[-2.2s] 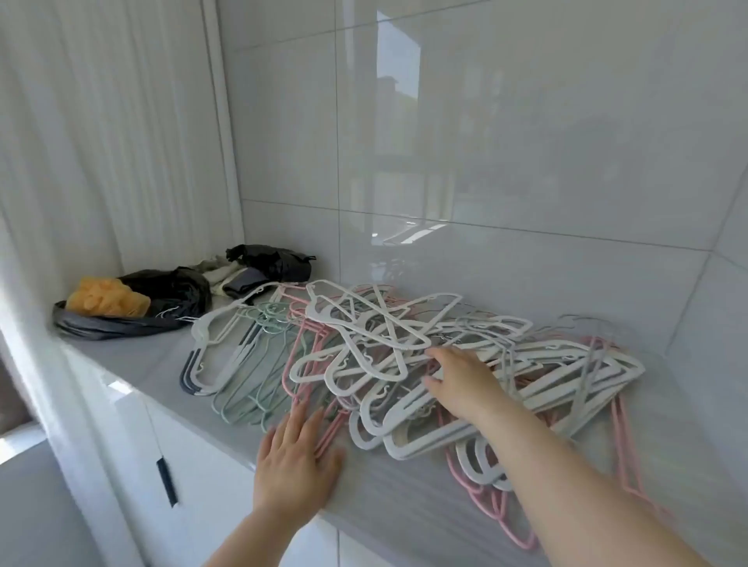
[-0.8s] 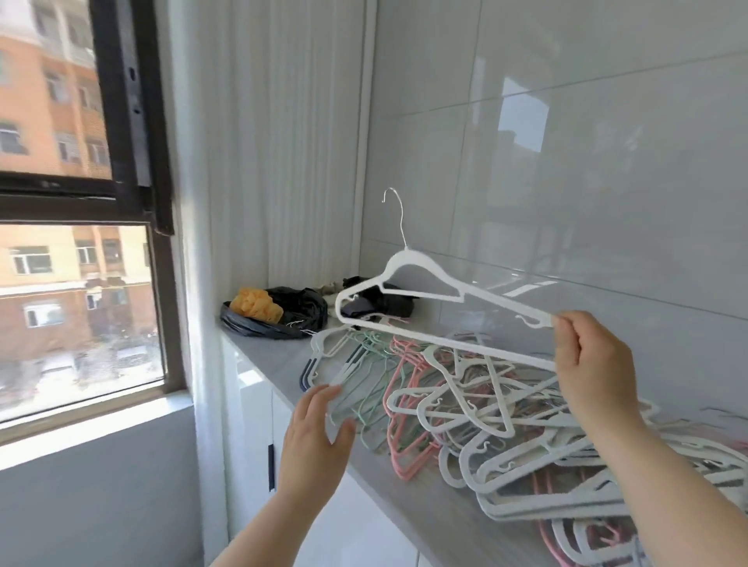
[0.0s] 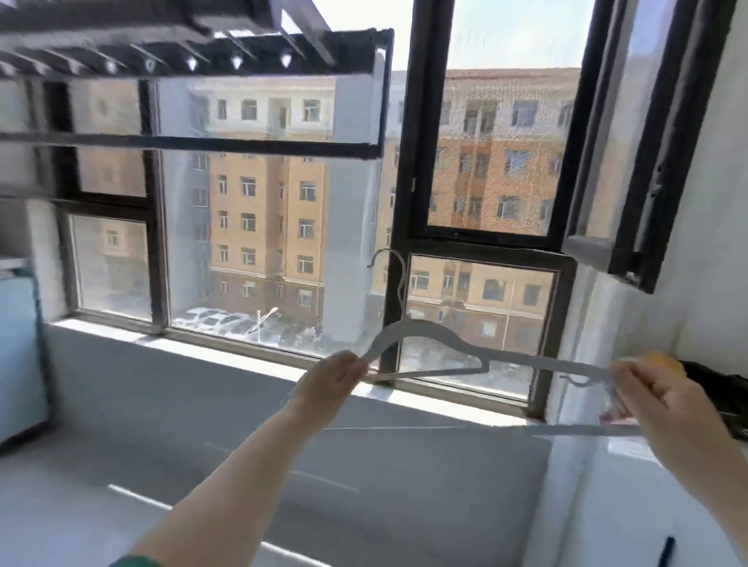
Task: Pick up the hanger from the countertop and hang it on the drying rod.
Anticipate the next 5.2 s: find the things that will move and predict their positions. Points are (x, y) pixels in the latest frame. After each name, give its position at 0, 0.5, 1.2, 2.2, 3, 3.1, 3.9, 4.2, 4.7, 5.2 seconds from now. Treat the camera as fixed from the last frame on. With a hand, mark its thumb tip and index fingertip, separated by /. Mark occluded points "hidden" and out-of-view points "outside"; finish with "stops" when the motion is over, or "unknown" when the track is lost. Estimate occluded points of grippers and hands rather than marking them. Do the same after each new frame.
white hanger with metal hook: (450, 383) outside outside outside outside outside outside outside outside outside
left hand: (366, 354)/(367, 368) outside outside outside outside outside outside outside outside outside
right hand: (617, 359)/(587, 382) (145, 310)/(127, 322) outside outside outside outside outside outside outside outside

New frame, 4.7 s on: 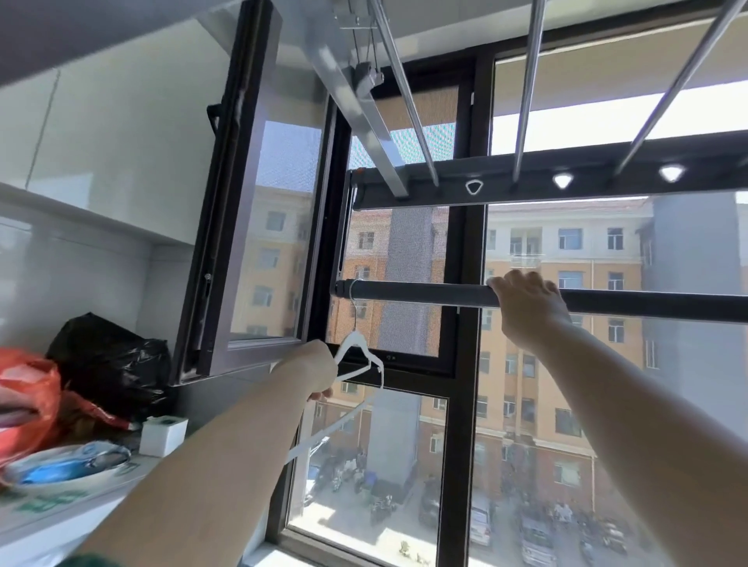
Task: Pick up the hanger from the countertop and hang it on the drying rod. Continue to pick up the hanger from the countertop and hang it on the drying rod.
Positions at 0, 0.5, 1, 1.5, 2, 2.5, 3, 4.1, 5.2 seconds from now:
left hand: (320, 372)/(323, 397) (338, 365)/(329, 385) (381, 333)/(381, 346) outside unknown
right hand: (511, 304)/(488, 274) (516, 312)/(491, 278) (553, 337)/(538, 312) outside unknown

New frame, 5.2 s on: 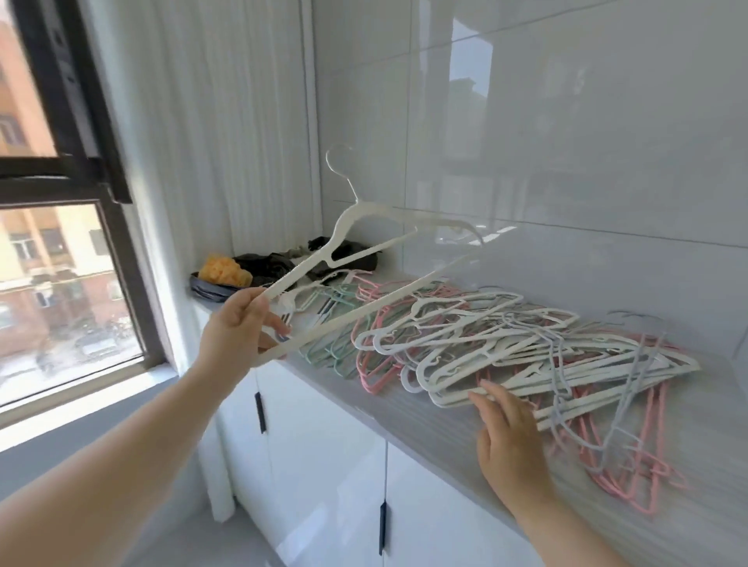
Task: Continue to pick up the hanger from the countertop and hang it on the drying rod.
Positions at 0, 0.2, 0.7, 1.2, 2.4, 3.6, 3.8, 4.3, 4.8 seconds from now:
white hanger with metal hook: (362, 271) (261, 340) hidden hidden hidden hidden hidden hidden hidden
left hand: (262, 294)/(281, 296) (119, 365)/(140, 374) unknown
right hand: (487, 416)/(471, 387) (416, 352)/(415, 314) outside unknown

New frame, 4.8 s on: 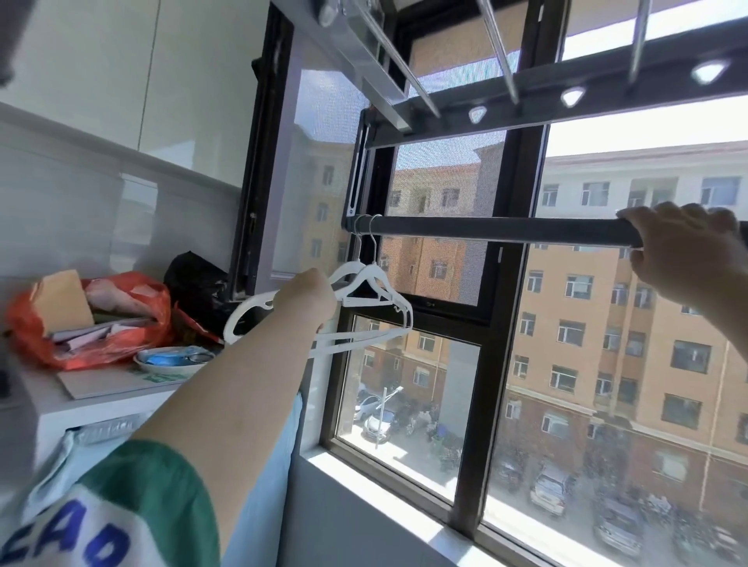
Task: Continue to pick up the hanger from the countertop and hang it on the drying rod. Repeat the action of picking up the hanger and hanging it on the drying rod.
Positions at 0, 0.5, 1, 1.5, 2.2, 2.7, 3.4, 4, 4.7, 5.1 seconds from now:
left hand: (318, 296)/(321, 301) (327, 299)/(316, 302) (352, 290)/(349, 292) unknown
right hand: (637, 245)/(628, 207) (652, 262)/(643, 209) (747, 337)/(741, 268) unknown

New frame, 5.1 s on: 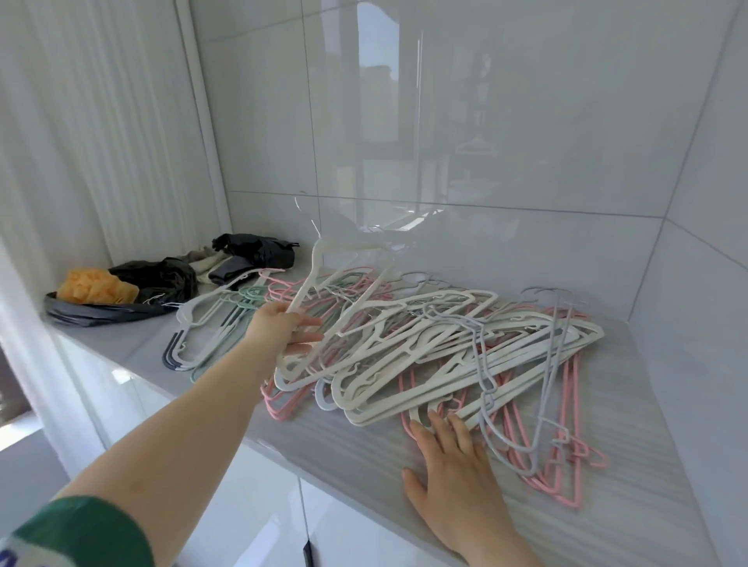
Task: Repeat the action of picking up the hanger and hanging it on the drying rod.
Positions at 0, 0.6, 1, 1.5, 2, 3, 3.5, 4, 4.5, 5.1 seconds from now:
white hanger with metal hook: (333, 306) (188, 326) hidden hidden hidden hidden hidden hidden hidden hidden
left hand: (302, 312)/(304, 308) outside/(3, 394) unknown
right hand: (408, 466)/(401, 402) (305, 390)/(318, 338) unknown

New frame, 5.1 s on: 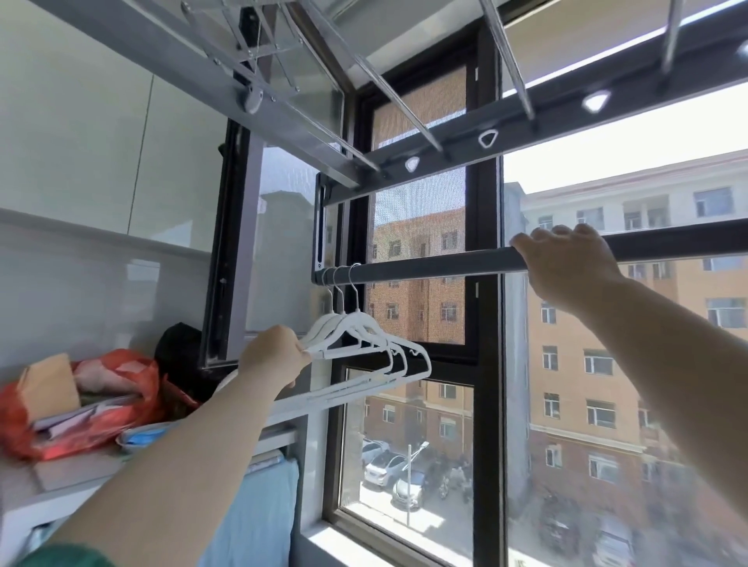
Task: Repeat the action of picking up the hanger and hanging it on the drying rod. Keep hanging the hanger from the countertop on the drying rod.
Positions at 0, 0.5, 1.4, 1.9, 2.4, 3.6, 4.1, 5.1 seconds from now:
left hand: (304, 351)/(301, 364) (289, 345)/(270, 340) unknown
right hand: (531, 256)/(513, 232) (550, 271)/(527, 231) unknown

